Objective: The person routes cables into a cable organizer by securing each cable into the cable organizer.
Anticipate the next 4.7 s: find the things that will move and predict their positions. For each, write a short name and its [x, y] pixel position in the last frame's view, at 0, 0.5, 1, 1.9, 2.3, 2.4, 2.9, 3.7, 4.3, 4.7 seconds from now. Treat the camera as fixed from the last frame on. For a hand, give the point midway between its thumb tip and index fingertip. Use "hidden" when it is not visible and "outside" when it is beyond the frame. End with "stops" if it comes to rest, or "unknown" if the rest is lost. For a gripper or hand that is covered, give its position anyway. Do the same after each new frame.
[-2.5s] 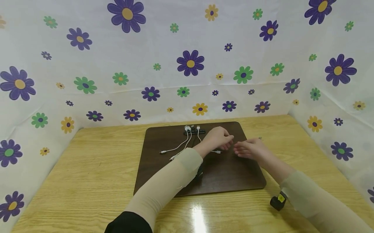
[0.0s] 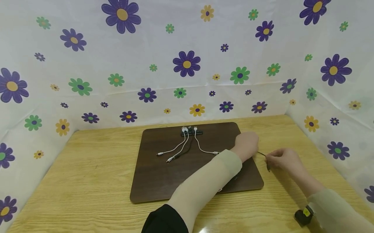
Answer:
short black cable: [261, 153] [261, 154] [260, 155] [259, 156] [259, 154] [258, 154] [255, 153] [250, 151] [242, 149] [237, 147]
left hand: [242, 144] [242, 145] [244, 145] [241, 145] [238, 145] [239, 147] [237, 144] [232, 144] [226, 141] [221, 139]
right hand: [256, 155] [255, 158] [255, 158] [256, 159] [257, 157] [256, 156] [252, 154] [246, 152] [240, 151] [235, 148]

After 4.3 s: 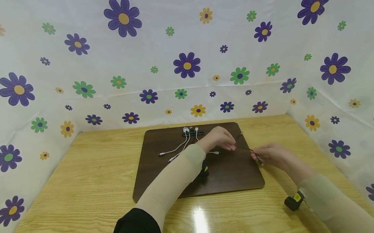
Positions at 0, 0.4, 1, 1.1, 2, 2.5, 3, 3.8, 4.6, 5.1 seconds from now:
short black cable: [243, 148] [237, 146] [231, 144] [231, 144] [222, 143] [218, 142] [214, 142] [209, 141] [207, 138] [207, 138]
left hand: [227, 141] [222, 138] [216, 137] [215, 137] [207, 136] [203, 135] [200, 135] [196, 135] [193, 132] [192, 133]
right hand: [241, 150] [236, 148] [230, 148] [229, 148] [222, 146] [218, 145] [214, 145] [210, 143] [207, 142] [206, 141]

